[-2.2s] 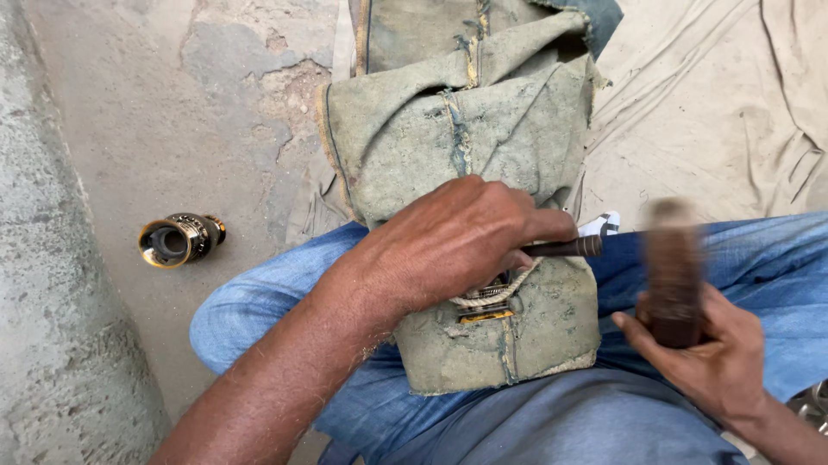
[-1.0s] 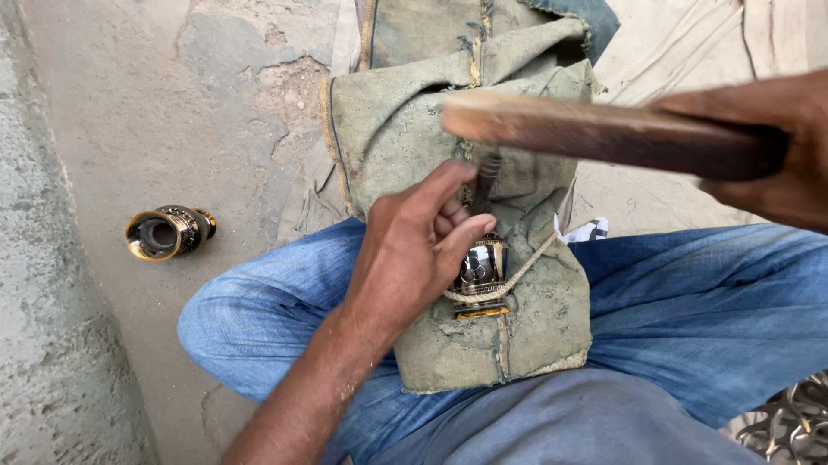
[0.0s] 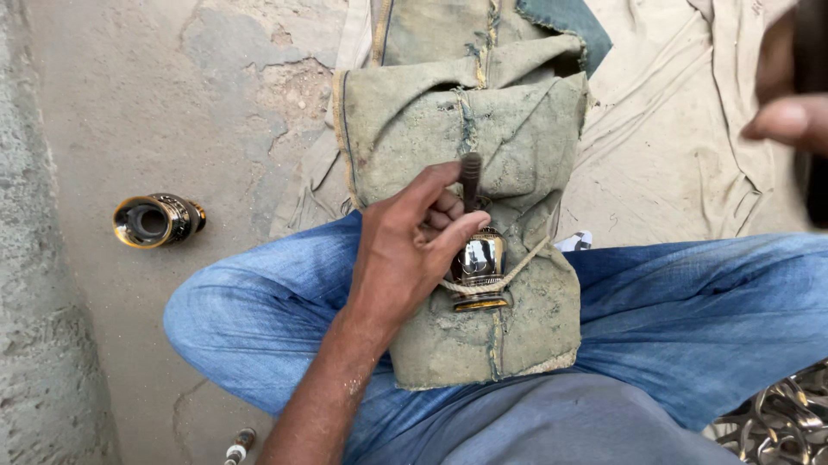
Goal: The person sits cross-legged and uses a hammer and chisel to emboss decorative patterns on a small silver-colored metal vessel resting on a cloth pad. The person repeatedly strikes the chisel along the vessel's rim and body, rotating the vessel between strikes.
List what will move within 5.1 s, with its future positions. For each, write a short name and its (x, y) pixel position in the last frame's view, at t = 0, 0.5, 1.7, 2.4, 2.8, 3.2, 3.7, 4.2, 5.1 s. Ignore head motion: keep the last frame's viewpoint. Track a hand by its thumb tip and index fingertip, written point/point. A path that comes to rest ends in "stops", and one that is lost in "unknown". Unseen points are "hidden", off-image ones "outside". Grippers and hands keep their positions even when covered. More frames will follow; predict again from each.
dark wooden mallet stick: (815, 116) (632, 159) (560, 264) (733, 264) (689, 264) (705, 242) (706, 146) (716, 126) (674, 232)
dark metal chisel: (470, 191) (473, 167) (420, 313) (595, 258) (614, 211) (603, 236) (550, 235) (533, 250) (580, 254)
small silver vase with gold rims: (477, 256) (477, 256) (455, 272) (496, 310) stops
left hand: (483, 220)/(462, 169) (475, 202)/(473, 147) (420, 346)/(416, 297) (607, 296)/(593, 243) (610, 245)/(614, 189) (595, 272)/(603, 223) (562, 267)/(547, 220) (550, 270)/(531, 243) (585, 287)/(583, 237)
right hand: (686, 151)/(672, 97) (642, 233)/(644, 191) (542, 328)/(536, 277) (693, 335)/(690, 290) (674, 328)/(674, 282) (699, 306)/(699, 247) (712, 203)/(718, 110) (702, 194)/(682, 129) (706, 287)/(695, 228)

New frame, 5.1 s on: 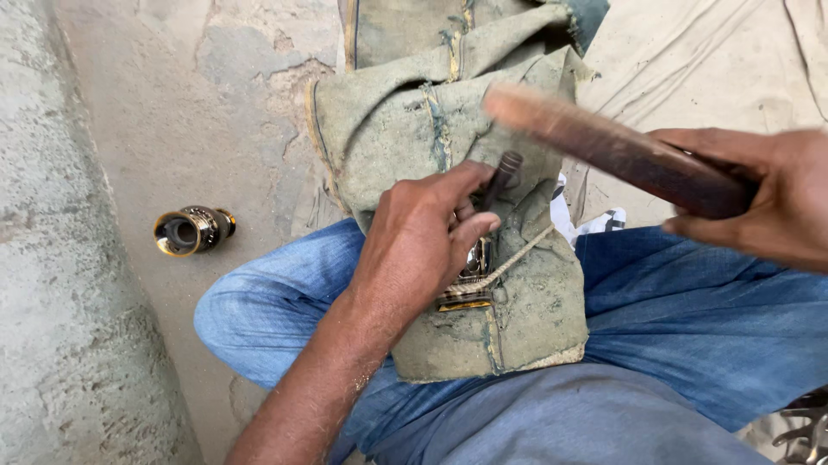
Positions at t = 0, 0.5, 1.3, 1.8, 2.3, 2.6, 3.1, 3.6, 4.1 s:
dark wooden mallet stick: (640, 161) (678, 234) (735, 172) (590, 52) (472, 67) (565, 78) (534, 122) (629, 202) (671, 273)
dark metal chisel: (493, 190) (515, 238) (440, 198) (429, 199) (398, 228) (401, 244) (442, 227) (479, 220) (510, 273)
left hand: (501, 223)/(495, 173) (503, 262)/(531, 226) (447, 233)/(435, 177) (440, 230)/(426, 184) (427, 239)/(397, 224) (432, 254)/(401, 247) (465, 254)/(443, 221) (483, 258)/(476, 208) (489, 302)/(519, 265)
right hand: (676, 218)/(662, 154) (607, 289)/(635, 255) (650, 223)/(667, 178) (612, 132)/(584, 44) (523, 117)/(461, 45) (546, 173)/(516, 71) (640, 178)/(615, 134) (680, 276)/(680, 237) (614, 340)/(638, 307)

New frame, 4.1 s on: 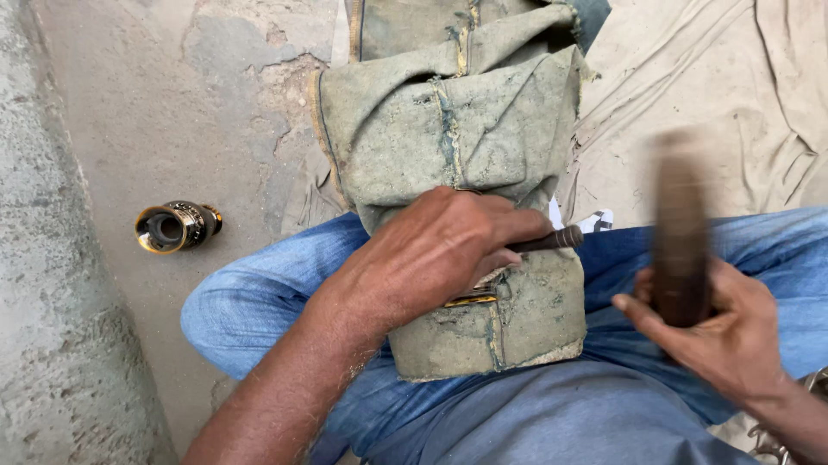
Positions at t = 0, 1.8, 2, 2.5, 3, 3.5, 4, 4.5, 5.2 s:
dark wooden mallet stick: (681, 245) hidden (393, 155) (598, 83) (717, 157) (671, 267) (578, 258) (635, 268) (709, 241)
dark metal chisel: (537, 242) (427, 260) (433, 263) (481, 232) (538, 237) (561, 260) (475, 326) (440, 290) (542, 243)
small silver vase with gold rims: (474, 284) (474, 284) (474, 284) (474, 284) (474, 284) (474, 284) (501, 287) (505, 271) (505, 271)
left hand: (517, 270)/(545, 234) (461, 258)/(429, 266) (469, 258)/(439, 269) (500, 255)/(470, 220) (536, 267)/(533, 221) (554, 286)/(565, 246) (488, 352)/(476, 310) (468, 321)/(456, 282) (536, 277)/(558, 214)

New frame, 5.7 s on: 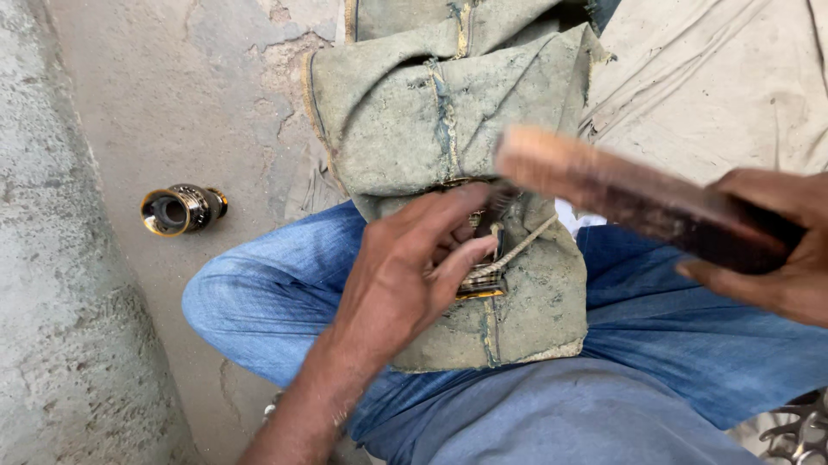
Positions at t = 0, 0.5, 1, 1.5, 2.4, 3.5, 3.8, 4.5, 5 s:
dark wooden mallet stick: (660, 207) (612, 134) (680, 226) (634, 282) (668, 280) (705, 209) (666, 205) (755, 155) (684, 117)
dark metal chisel: (489, 217) (462, 221) (532, 225) (506, 295) (533, 322) (547, 205) (570, 216) (555, 209) (468, 229)
left hand: (490, 246)/(482, 191) (489, 237)/(456, 202) (530, 250)/(531, 197) (518, 303)/(496, 266) (560, 348)/(535, 301) (546, 241)/(562, 179) (559, 248)/(588, 194) (550, 237)/(562, 186) (499, 232)/(467, 219)
right hand: (692, 263)/(710, 222) (674, 180)/(667, 118) (681, 265)/(705, 241) (572, 410)/(577, 347) (583, 370)/(591, 328) (659, 274)/(677, 242) (651, 254)/(668, 220) (682, 237)/(690, 202) (712, 166)/(717, 151)

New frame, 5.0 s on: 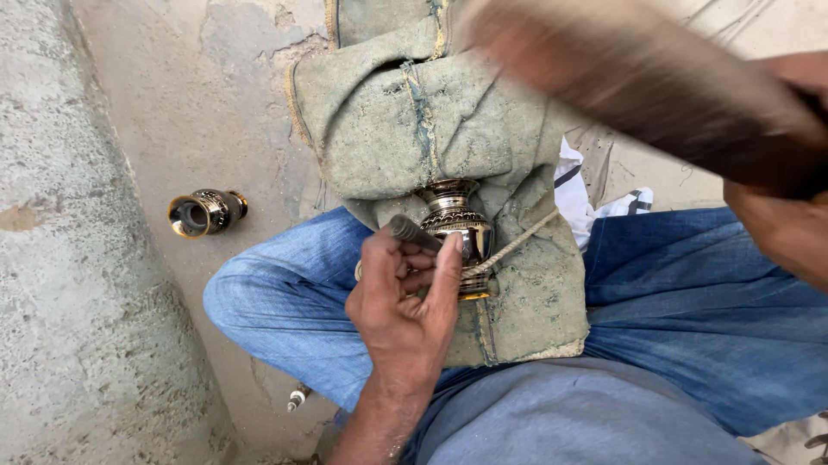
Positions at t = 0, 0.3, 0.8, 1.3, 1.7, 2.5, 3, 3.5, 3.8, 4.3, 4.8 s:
dark wooden mallet stick: (686, 103) (543, 65) (663, 79) (644, 222) (776, 185) (639, 241) (658, 176) (763, 108) (601, 172) (570, 155) (710, 122)
dark metal chisel: (423, 240) (426, 233) (481, 206) (547, 223) (548, 211) (551, 210) (514, 204) (449, 240) (454, 247) (465, 231) (512, 204)
left hand: (455, 242)/(422, 230) (459, 239)/(426, 231) (497, 233)/(470, 186) (533, 252)/(542, 203) (545, 243)/(557, 188) (534, 245)/(554, 194) (515, 237)/(510, 189) (484, 241)/(454, 232) (483, 242)/(452, 235) (490, 232)/(464, 228) (520, 227)/(499, 189)
right hand: (719, 157)/(723, 140) (661, 93)/(630, 38) (718, 162)/(696, 102) (677, 257)/(693, 219) (694, 275)/(729, 231) (640, 304)/(651, 262) (668, 241)/(675, 195) (667, 204)/(685, 145) (711, 181)/(682, 100) (697, 178)/(660, 102) (722, 181)/(714, 125)

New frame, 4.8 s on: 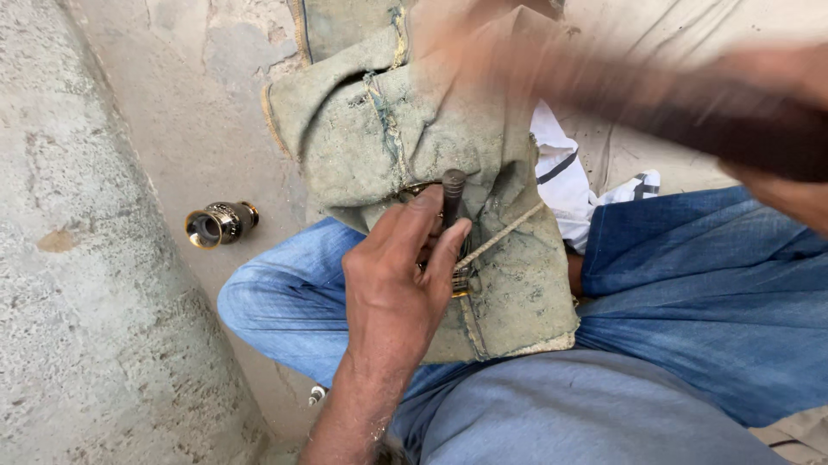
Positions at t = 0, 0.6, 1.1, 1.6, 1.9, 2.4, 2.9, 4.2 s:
dark wooden mallet stick: (673, 103) (582, 122) (493, 122) (590, 101) (641, 191) (606, 221) (583, 238) (693, 139)
dark metal chisel: (450, 207) (399, 217) (400, 216) (385, 221) (489, 198) (511, 214) (521, 240) (446, 188)
left hand: (462, 228)/(434, 193) (431, 227)/(403, 214) (431, 223)/(405, 217) (434, 226)/(409, 216) (478, 234)/(498, 185) (489, 227)/(534, 196) (505, 216)/(519, 230) (446, 221)/(443, 171)
right hand: (690, 165)/(677, 107) (668, 154)/(634, 85) (615, 128)/(521, 50) (725, 99)/(690, 116) (616, 284)/(631, 214) (563, 291)/(589, 266) (558, 297)/(584, 275) (621, 199)/(642, 135)

